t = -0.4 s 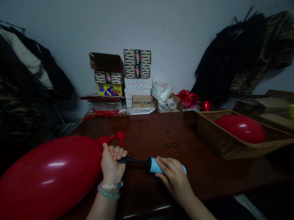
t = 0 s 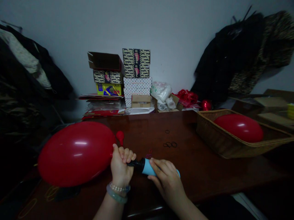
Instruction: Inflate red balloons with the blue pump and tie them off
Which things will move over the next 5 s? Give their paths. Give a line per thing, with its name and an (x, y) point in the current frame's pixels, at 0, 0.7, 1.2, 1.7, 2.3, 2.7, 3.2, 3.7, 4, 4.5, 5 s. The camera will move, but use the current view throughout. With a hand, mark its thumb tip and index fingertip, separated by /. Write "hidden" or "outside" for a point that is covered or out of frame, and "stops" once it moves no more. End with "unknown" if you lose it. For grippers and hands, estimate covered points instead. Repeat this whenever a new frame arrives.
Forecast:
inflated red balloon: (77, 154) (63, 161) (78, 153) (62, 166) (81, 155) (57, 167) (77, 156) (58, 167) (56, 167) (81, 153) (51, 173)
blue hand pump: (148, 167) (155, 163) (149, 169) (153, 162) (147, 169) (155, 161) (148, 168) (152, 164) (154, 163) (148, 168) (155, 162)
left hand: (117, 143)/(121, 159) (110, 140)/(113, 155) (120, 144)/(122, 160) (111, 140)/(114, 154) (119, 145)/(121, 160) (110, 140)/(112, 154) (119, 143)/(121, 158) (112, 140)/(115, 155) (111, 140)/(114, 154) (117, 143)/(121, 158) (106, 140)/(110, 155)
right hand: (151, 176)/(150, 161) (158, 172)/(156, 158) (151, 178)/(150, 163) (158, 171)/(156, 157) (150, 176)/(149, 161) (159, 169)/(157, 155) (152, 177)/(151, 161) (156, 172)/(155, 158) (158, 172)/(157, 158) (151, 178)/(150, 162) (161, 171)/(159, 156)

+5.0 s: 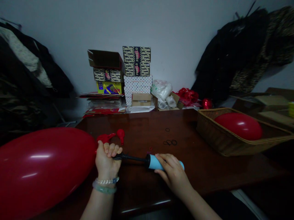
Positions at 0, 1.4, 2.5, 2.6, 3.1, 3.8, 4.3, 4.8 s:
inflated red balloon: (44, 172) (54, 163) (50, 165) (50, 163) (70, 154) (49, 169) (71, 158) (48, 166)
blue hand pump: (152, 161) (151, 161) (152, 158) (151, 160) (145, 165) (151, 160) (145, 165) (151, 158)
left hand: (102, 139)/(105, 154) (109, 138)/(110, 152) (103, 137)/(107, 152) (105, 138)/(109, 153) (112, 142)/(116, 158) (107, 138)/(110, 152) (113, 141)/(118, 157) (102, 139)/(106, 152)
right hand: (158, 170)/(156, 155) (155, 169)/(154, 155) (157, 168)/(156, 154) (155, 168)/(155, 155) (148, 175)/(148, 159) (155, 168)/(154, 155) (148, 174)/(148, 159) (157, 167)/(156, 153)

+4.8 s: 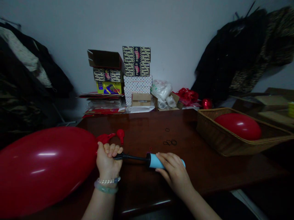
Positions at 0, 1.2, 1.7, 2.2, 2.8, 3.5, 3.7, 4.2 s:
inflated red balloon: (45, 169) (44, 173) (78, 155) (45, 166) (68, 158) (43, 172) (43, 178) (84, 151)
left hand: (102, 140)/(106, 154) (101, 139)/(106, 154) (120, 141)/(124, 155) (102, 140)/(106, 155) (117, 141)/(121, 156) (101, 140)/(105, 155) (105, 141)/(107, 155) (123, 142)/(123, 156)
right hand: (158, 169)/(157, 155) (158, 168)/(156, 154) (156, 169)/(154, 155) (155, 170)/(154, 155) (152, 173)/(152, 159) (155, 171)/(154, 157) (155, 171)/(153, 158) (152, 172)/(152, 158)

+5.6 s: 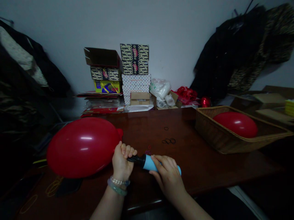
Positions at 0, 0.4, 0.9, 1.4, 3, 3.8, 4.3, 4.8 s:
inflated red balloon: (83, 147) (33, 170) (36, 161) (47, 149) (135, 124) (180, 122) (102, 137) outside
blue hand pump: (149, 163) (157, 157) (184, 139) (190, 144) (210, 167) stops
left hand: (123, 141)/(123, 154) (95, 140)/(102, 153) (93, 141)/(101, 153) (106, 139)/(111, 154) (140, 170)/(138, 176) (133, 169)/(136, 179) (41, 175)/(53, 173) unknown
right hand: (152, 170)/(151, 157) (160, 165)/(160, 152) (185, 144)/(188, 135) (190, 144)/(192, 139) (130, 181)/(136, 155) (132, 177)/(137, 166) (171, 161)/(165, 154) outside/(163, 174)

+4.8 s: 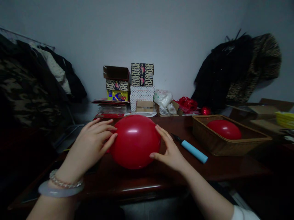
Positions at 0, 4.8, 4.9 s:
inflated red balloon: (136, 142) hidden (131, 161)
right hand: (151, 156)/(157, 128) (158, 149)/(158, 147) (157, 149)/(157, 147)

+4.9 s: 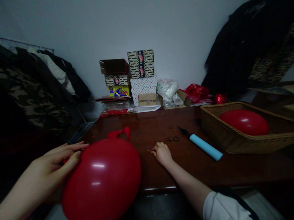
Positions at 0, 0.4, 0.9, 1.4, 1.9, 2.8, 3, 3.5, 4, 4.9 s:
inflated red balloon: (102, 180) (135, 176) (154, 175) (154, 173) (155, 176) (157, 175) (157, 175) (153, 178) (154, 180) (156, 181)
small pink rubber band: (151, 149) (152, 146) (156, 138) (153, 148) (154, 146) (156, 143) (160, 147) (151, 155) (150, 154) (155, 159)
left hand: (81, 155)/(86, 150) (124, 154)/(126, 157) (151, 151)/(148, 158) (151, 150)/(148, 161) (153, 154)/(149, 163) (154, 154)/(153, 163) (155, 154)/(150, 164) (149, 153)/(147, 165) (148, 152)/(149, 155) (142, 150)/(150, 149)
right hand: (152, 151)/(152, 149) (155, 137)/(156, 134) (159, 137)/(158, 142) (156, 147)/(157, 151) (155, 156)/(169, 160) (155, 144)/(153, 132) (152, 156)/(152, 131) (146, 171)/(142, 138) (147, 159)/(141, 147) (150, 162)/(150, 166)

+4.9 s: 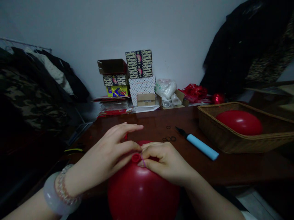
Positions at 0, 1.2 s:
inflated red balloon: (144, 183) (133, 184)
left hand: (132, 152)/(140, 151) (127, 164)/(124, 175)
right hand: (139, 164)/(139, 168) (144, 152)/(141, 149)

